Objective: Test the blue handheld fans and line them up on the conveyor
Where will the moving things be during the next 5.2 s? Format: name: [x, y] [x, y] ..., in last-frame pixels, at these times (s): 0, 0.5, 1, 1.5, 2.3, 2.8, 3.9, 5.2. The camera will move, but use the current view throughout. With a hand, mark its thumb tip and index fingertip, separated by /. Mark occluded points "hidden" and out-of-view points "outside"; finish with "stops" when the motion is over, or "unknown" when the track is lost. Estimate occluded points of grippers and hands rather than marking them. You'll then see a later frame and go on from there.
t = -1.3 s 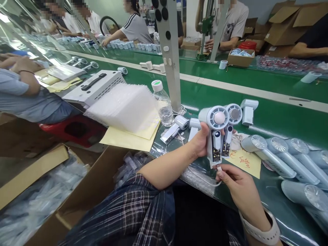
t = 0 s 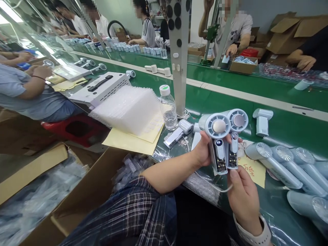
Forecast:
light blue handheld fan: [217, 139] [236, 138] [239, 142] [244, 147] [243, 146] hidden [240, 144] [241, 156]
light blue handheld fan: [235, 134] [279, 162] [279, 164] [278, 167] [272, 168] [274, 169] [272, 171] [273, 184]
white charging cable: [220, 190] [216, 178] stops
left hand: [200, 132]/[228, 145] [232, 136]/[238, 144] [247, 169]/[240, 148] [249, 176]/[243, 152] [248, 166]/[244, 146] unknown
right hand: [232, 169]/[227, 177] [257, 176]/[261, 166] [265, 177]/[263, 169] [263, 179]/[261, 169] [262, 175]/[258, 167] [264, 175]/[260, 168] [263, 177]/[258, 171] [284, 195]/[262, 172]

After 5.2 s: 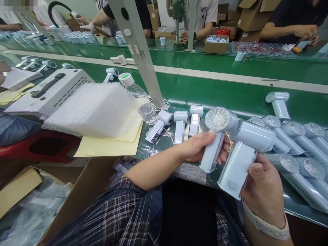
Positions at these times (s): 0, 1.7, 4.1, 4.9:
light blue handheld fan: [216, 135] [220, 150] hidden hidden
light blue handheld fan: [245, 154] [254, 170] outside [245, 130]
light blue handheld fan: [279, 104] [279, 104] [279, 104] [231, 99]
left hand: [213, 133]/[228, 144] [225, 156]/[228, 144] unknown
right hand: [253, 162]/[237, 145] [228, 175]/[242, 147] outside [239, 135]/[238, 128]

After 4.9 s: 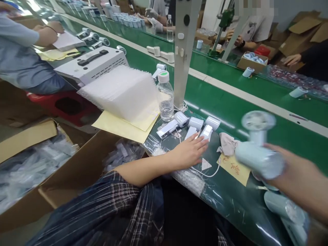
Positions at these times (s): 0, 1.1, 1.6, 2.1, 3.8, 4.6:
light blue handheld fan: [259, 161] [189, 163] [194, 177] [198, 174] [213, 165] [295, 229]
light blue handheld fan: [258, 128] [209, 140] stops
small white wiping cloth: [228, 144] [227, 138] [224, 150] [219, 167] hidden [231, 169]
left hand: [202, 160]/[207, 146] [177, 164]/[197, 176] [189, 182]/[193, 208] [187, 156]/[195, 204] [206, 200]/[211, 173] [219, 141]/[217, 135]
right hand: [251, 163]/[251, 156] [229, 140]/[228, 145] unknown

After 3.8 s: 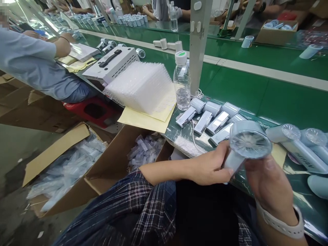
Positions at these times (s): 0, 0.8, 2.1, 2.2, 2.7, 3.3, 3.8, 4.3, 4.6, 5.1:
light blue handheld fan: [245, 145] outside outside outside hidden hidden hidden hidden hidden hidden
light blue handheld fan: [227, 130] [227, 130] [227, 130] [227, 130] [227, 130] [248, 130] [246, 97] [250, 101] stops
light blue handheld fan: [221, 118] hidden [224, 109] [231, 111] [240, 120] [241, 117] [229, 103] [231, 109] [226, 108] [223, 109]
white charging cable: [195, 142] [195, 142] [195, 142] [195, 142] [195, 142] [221, 161] [222, 158] [219, 159] [221, 159] [225, 158]
left hand: [243, 178]/[241, 154] [245, 123]/[242, 117] [229, 131]/[226, 121] [230, 135]/[230, 126] [239, 142]/[232, 130] [243, 138]/[236, 125] [216, 97]/[238, 110] [213, 104]/[236, 119] [208, 101]/[234, 117] [204, 98]/[230, 120]
right hand: [264, 155]/[245, 140] outside/[316, 172] outside/[324, 210] outside unknown

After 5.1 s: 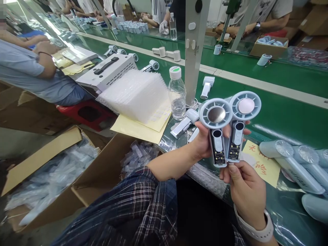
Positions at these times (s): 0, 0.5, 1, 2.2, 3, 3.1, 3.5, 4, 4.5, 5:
light blue handheld fan: hidden hidden hidden [219, 194] [245, 164] [264, 177] [294, 194] [276, 186] [269, 188] [272, 188]
light blue handheld fan: [216, 127] [220, 131] [221, 130] [216, 180] [241, 202] [226, 174] [228, 151] [225, 149] [221, 145] [224, 148]
small white wiping cloth: [248, 159] [248, 159] [248, 159] [234, 172] [244, 151] stops
white charging cable: [218, 179] [221, 179] [222, 181] [190, 148] stops
left hand: [196, 119]/[223, 138] [200, 128]/[229, 142] [203, 123]/[228, 135] [213, 158]/[216, 189] [219, 212]/[222, 182] [220, 175]/[223, 165] [236, 182]/[231, 160] [232, 180]/[226, 157] [227, 166]/[219, 152] [228, 171]/[221, 155]
right hand: [229, 161]/[228, 174] [231, 161]/[229, 174] [231, 163]/[227, 173] [223, 174]/[210, 155] [225, 187]/[228, 166] [227, 190]/[232, 173] [251, 189]/[248, 174] [246, 182]/[242, 168] [249, 180]/[243, 171] [253, 180]/[244, 170]

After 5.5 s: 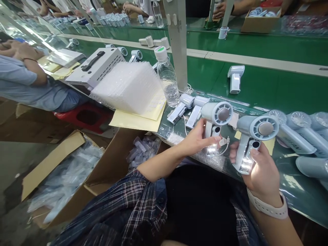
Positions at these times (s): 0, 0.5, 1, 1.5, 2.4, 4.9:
light blue handheld fan: [254, 138] [255, 142] [260, 146] [279, 150] [272, 169] [295, 145]
light blue handheld fan: [216, 124] [227, 131] [226, 136] [231, 136] [230, 152] hidden
left hand: [226, 139]/[213, 126] [220, 134]/[215, 128] [234, 150]/[234, 147] [231, 145]/[234, 135] [231, 157]/[235, 146] unknown
right hand: [249, 145]/[242, 140] [259, 143]/[243, 142] [267, 143]/[242, 139] [295, 153]/[262, 143] [242, 168]/[261, 147] [283, 177]/[325, 125]

